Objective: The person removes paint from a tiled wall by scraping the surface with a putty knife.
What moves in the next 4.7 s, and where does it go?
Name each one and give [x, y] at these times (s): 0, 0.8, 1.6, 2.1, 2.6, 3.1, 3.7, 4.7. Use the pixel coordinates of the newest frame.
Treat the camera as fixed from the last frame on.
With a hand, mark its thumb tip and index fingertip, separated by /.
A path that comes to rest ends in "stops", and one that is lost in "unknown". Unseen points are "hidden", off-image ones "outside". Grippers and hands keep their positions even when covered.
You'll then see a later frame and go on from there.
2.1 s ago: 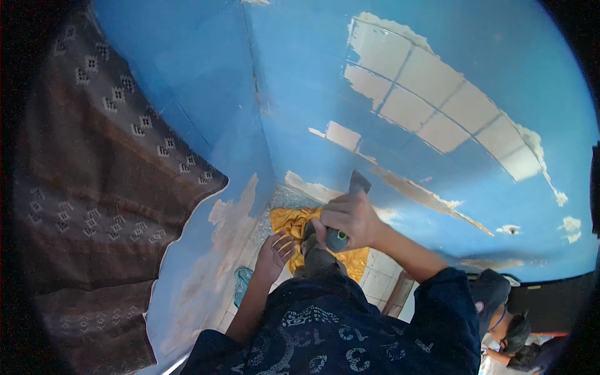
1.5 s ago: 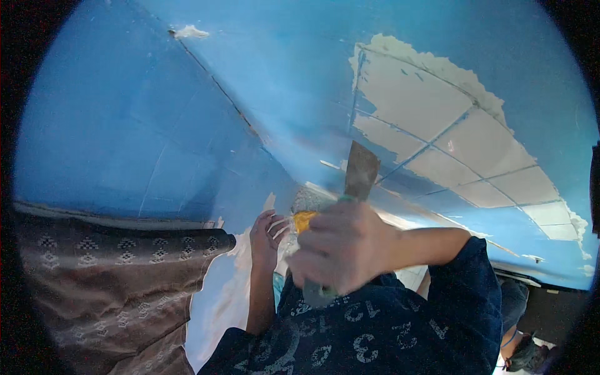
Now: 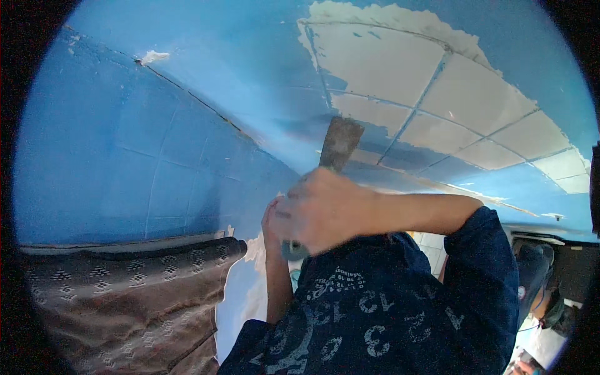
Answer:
putty knife with green and gray handle: [328, 169] [321, 173] [314, 179] [321, 167] [319, 159] [321, 168] [326, 167] [312, 199]
left hand: [277, 205]/[283, 198] [278, 207]/[284, 199] [281, 211]/[285, 202] [283, 209]/[287, 199] [285, 209]/[287, 199] stops
right hand: [296, 245]/[294, 231] [294, 248]/[291, 236] [284, 250]/[287, 240] [287, 227]/[290, 219] [287, 221]/[286, 210] [294, 244]/[295, 232] [295, 242]/[294, 231] [293, 275]/[295, 263]

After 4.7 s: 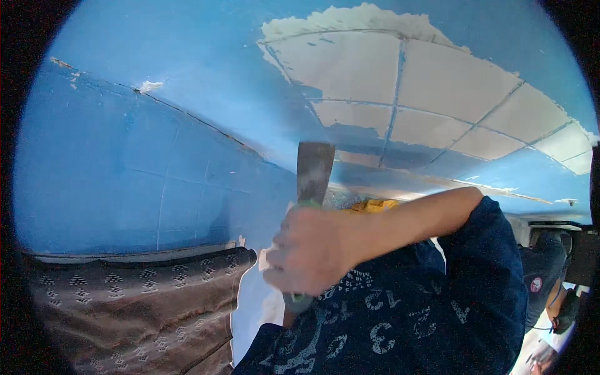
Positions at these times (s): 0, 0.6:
putty knife with green and gray handle: [309, 202] [320, 174]
right hand: [292, 276]/[294, 264] [295, 239]/[292, 226]

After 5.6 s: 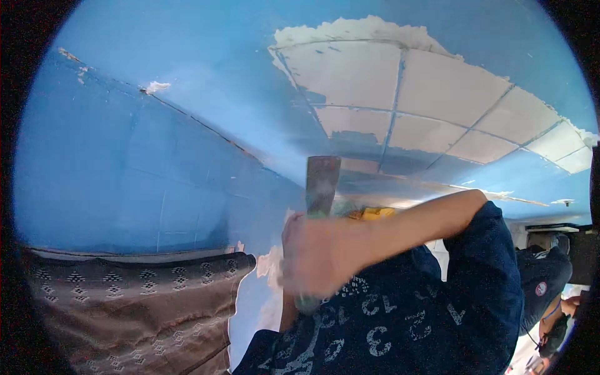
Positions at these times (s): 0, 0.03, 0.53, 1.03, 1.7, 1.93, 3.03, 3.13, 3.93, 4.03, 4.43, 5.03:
putty knife with green and gray handle: [318, 212] [317, 219] [322, 195] [331, 172] [332, 218] [326, 225] [335, 245] [331, 244] [330, 243] [329, 242] [335, 247] [340, 256]
left hand: [298, 223]/[298, 211] [298, 223]/[298, 211] [299, 224]/[300, 214] [300, 221]/[302, 212] [317, 225]/[327, 218] [335, 227]/[335, 223] [337, 256]/[329, 248] [333, 256]/[324, 249] [331, 252]/[325, 250] [330, 252]/[323, 250] [332, 255]/[326, 253] [333, 275]/[328, 274]
right hand: [304, 258]/[303, 249] [303, 261]/[300, 253] [304, 256]/[303, 245] [300, 233]/[300, 224] [316, 256]/[306, 242] [297, 280]/[294, 263] [278, 312]/[270, 308] [278, 319]/[277, 310] [270, 323]/[278, 319] [267, 331]/[266, 327] [275, 334]/[267, 320] [276, 341]/[289, 335]

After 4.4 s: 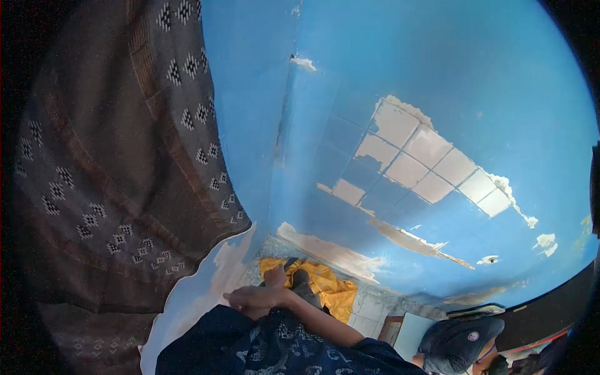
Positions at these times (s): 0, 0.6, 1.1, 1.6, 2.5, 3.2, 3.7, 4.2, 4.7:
putty knife with green and gray handle: [286, 267] [291, 275] [296, 273] [295, 270] [376, 202] [385, 187] [390, 189] [385, 180] [390, 186]
left hand: [282, 273]/[275, 271] [279, 290]/[273, 290] [291, 278]/[285, 277] [292, 287]/[286, 287] [382, 203]/[368, 180] [388, 186]/[377, 171] [396, 190]/[387, 172] [390, 180]/[381, 163] [391, 179]/[382, 161]
right hand: [234, 308]/[224, 295] [250, 302]/[259, 305] [261, 279]/[269, 290] [267, 284]/[268, 296] [381, 219]/[381, 207] [391, 204]/[386, 195] [396, 208]/[391, 200] [387, 206]/[388, 191] [393, 202]/[391, 192]

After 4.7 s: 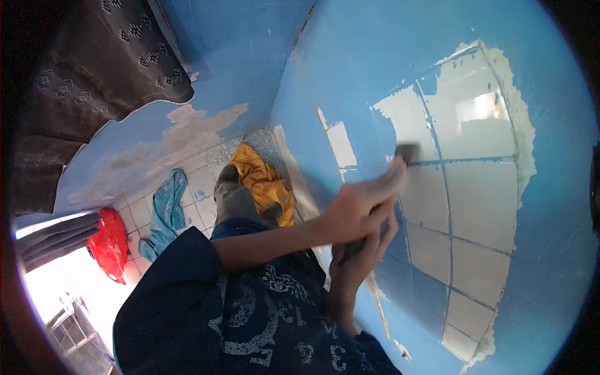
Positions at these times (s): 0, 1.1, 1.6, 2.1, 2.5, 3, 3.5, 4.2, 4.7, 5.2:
putty knife with green and gray handle: [382, 199] [381, 201] [383, 194] [389, 176] [386, 212] [383, 218] [381, 204] [372, 202] [361, 189] [362, 190]
left hand: [393, 192]/[406, 156] [389, 195]/[401, 161] [393, 188]/[404, 155] [400, 187]/[405, 152] [395, 206]/[402, 171] [387, 215]/[397, 181] [384, 210]/[391, 175] [376, 200]/[389, 168] [371, 187]/[382, 156] [377, 191]/[389, 159]
right hand: [365, 221]/[380, 206] [356, 220]/[377, 202] [352, 218]/[376, 199] [380, 225]/[386, 198] [388, 225]/[393, 211] [374, 231]/[379, 221] [370, 225]/[376, 216] [358, 223]/[366, 214] [352, 205]/[361, 197] [350, 211]/[358, 206]

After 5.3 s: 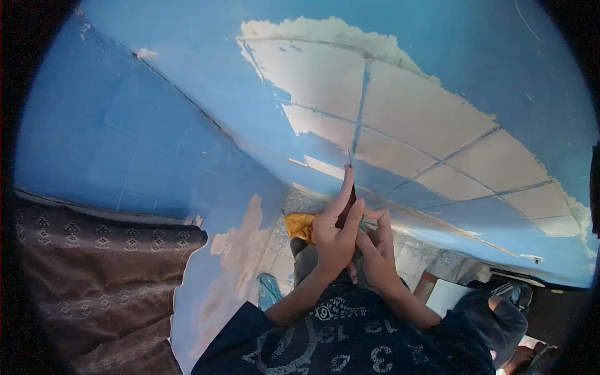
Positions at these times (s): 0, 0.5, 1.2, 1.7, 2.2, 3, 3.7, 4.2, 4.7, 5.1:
putty knife with green and gray handle: [353, 203] [350, 198] [344, 192] [350, 200] [339, 191] [324, 187] [327, 187] [274, 234] [272, 242] [284, 182]
left hand: [355, 192]/[339, 160] [355, 199]/[343, 168] [350, 187]/[319, 154] [350, 194]/[311, 158] [346, 191]/[323, 156] [334, 178]/[319, 148] [328, 186]/[312, 154] [256, 196]/[261, 182] [296, 218]/[318, 204] [293, 227]/[306, 229]
right hand: [352, 222]/[358, 211] [354, 224]/[358, 208] [349, 213]/[353, 201] [346, 218]/[351, 205] [343, 214]/[348, 201] [333, 206]/[340, 191] [325, 211]/[332, 196] [273, 254]/[274, 225] [241, 270]/[274, 248] [251, 248]/[260, 239]

